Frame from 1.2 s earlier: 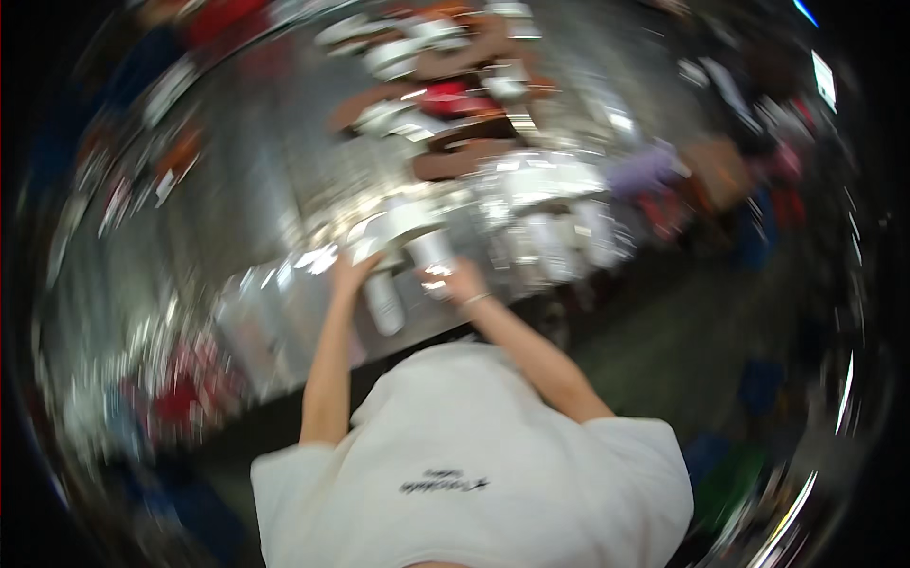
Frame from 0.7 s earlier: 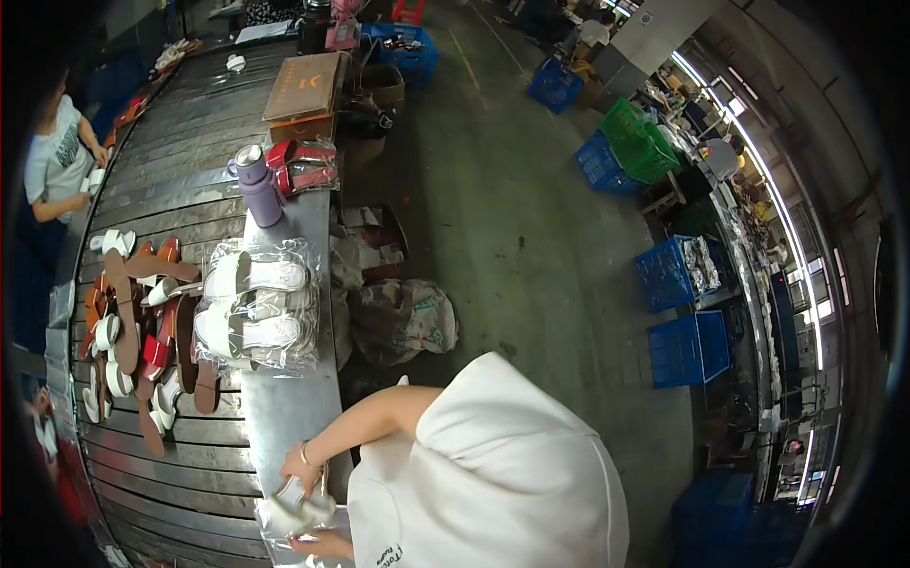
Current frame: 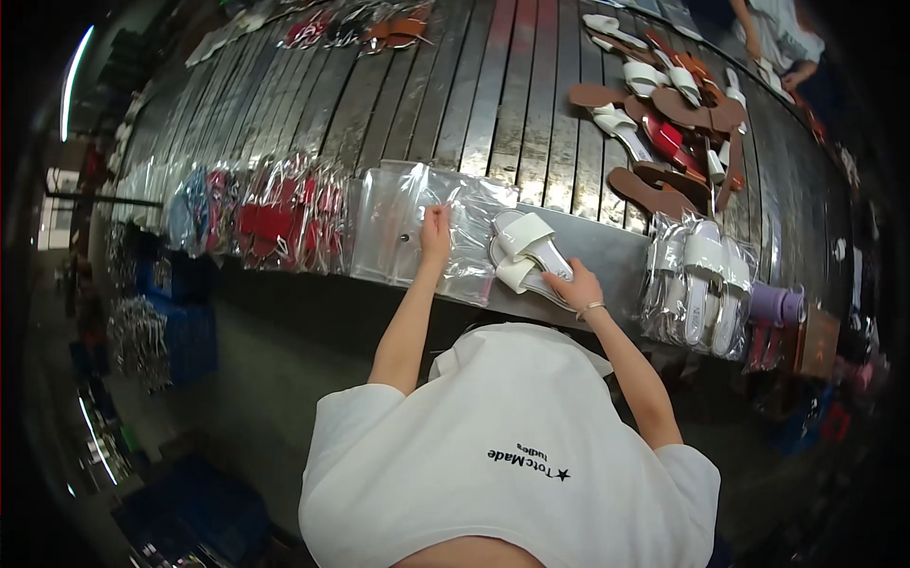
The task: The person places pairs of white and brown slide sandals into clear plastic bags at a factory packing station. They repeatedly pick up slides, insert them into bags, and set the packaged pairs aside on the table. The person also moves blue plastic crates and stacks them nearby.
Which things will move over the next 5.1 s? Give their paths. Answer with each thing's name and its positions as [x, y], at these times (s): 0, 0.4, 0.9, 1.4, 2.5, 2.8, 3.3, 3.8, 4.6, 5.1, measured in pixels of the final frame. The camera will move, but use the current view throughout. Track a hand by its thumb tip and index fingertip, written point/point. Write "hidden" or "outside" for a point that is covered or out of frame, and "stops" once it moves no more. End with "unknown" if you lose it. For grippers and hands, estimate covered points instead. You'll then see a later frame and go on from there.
white slide sandal: [532, 244] [462, 235] [613, 136] [619, 189] [590, 212] [590, 212] [575, 235] [696, 228] [705, 294] [705, 294]
white slide sandal: [526, 277] [441, 263] [559, 151] [558, 186] [538, 200] [538, 200] [527, 220] [669, 232] [741, 305] [741, 305]
clear plastic bag: [462, 227] [473, 233] [569, 148] [580, 201] [561, 232] [557, 226] [549, 233] [678, 231] [722, 297] [722, 297]
white slide sandal with brown sole: [601, 97] [601, 97] [601, 97] [601, 97] [601, 97] [601, 97] [601, 97] [601, 97] [612, 82] [598, 139]
white slide sandal with brown sole: [623, 132] [623, 132] [623, 132] [623, 132] [623, 132] [623, 132] [623, 132] [623, 132] [601, 104] [548, 178]
left hand: [452, 213]/[449, 208] [509, 259]/[518, 244] [567, 286]/[573, 287] [570, 264]/[567, 239] [496, 260]/[505, 271] [482, 256]/[489, 250] [509, 233]/[506, 245] [681, 108]/[673, 80] [561, 82]/[559, 75] [493, 72]/[512, 61]
right hand: [545, 276]/[565, 270] [505, 273]/[516, 260] [607, 188]/[604, 194] [596, 222]/[606, 222] [507, 285]/[517, 283] [617, 397]/[618, 390] [580, 268]/[581, 270] [736, 265]/[742, 261] [728, 243]/[749, 233] [589, 208]/[586, 190]

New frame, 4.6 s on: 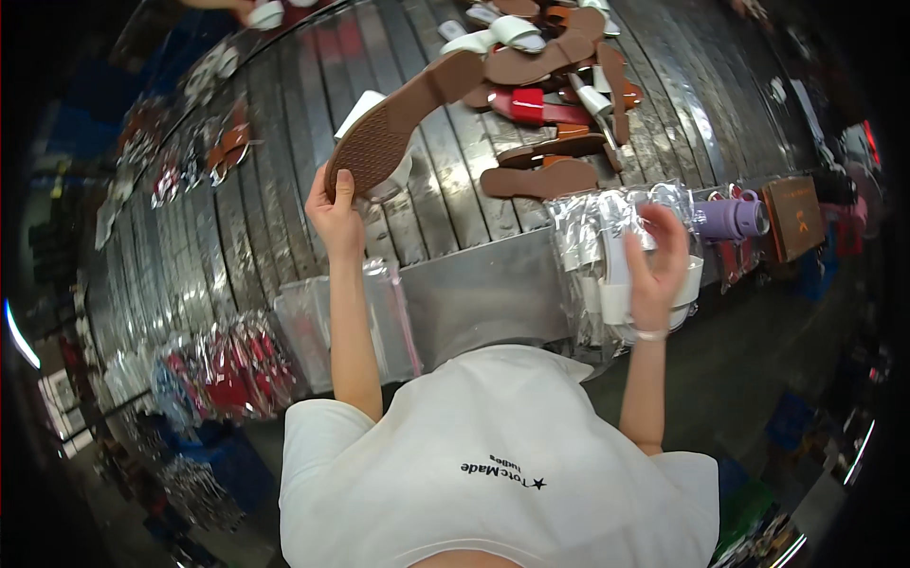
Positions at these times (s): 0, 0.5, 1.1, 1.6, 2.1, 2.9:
white slide sandal with brown sole: [398, 124] [364, 291] [426, 347] [417, 299] [421, 367] [374, 272]
white slide sandal with brown sole: [390, 173] [378, 297] [419, 283] [443, 256] [414, 327] [391, 222]
clear plastic bag: [367, 324] [367, 324] [367, 324] [367, 324] [357, 313] [384, 259]
left hand: [345, 170]/[344, 154] [243, 299]/[249, 270] [361, 319]/[408, 277] [382, 304]/[381, 292] [343, 327]/[340, 326] [449, 340]/[449, 322]
right hand: [621, 235]/[648, 204] [454, 263]/[446, 238] [443, 357]/[448, 339] [444, 328]/[452, 295] [441, 359]/[442, 321] [416, 291]/[429, 269]

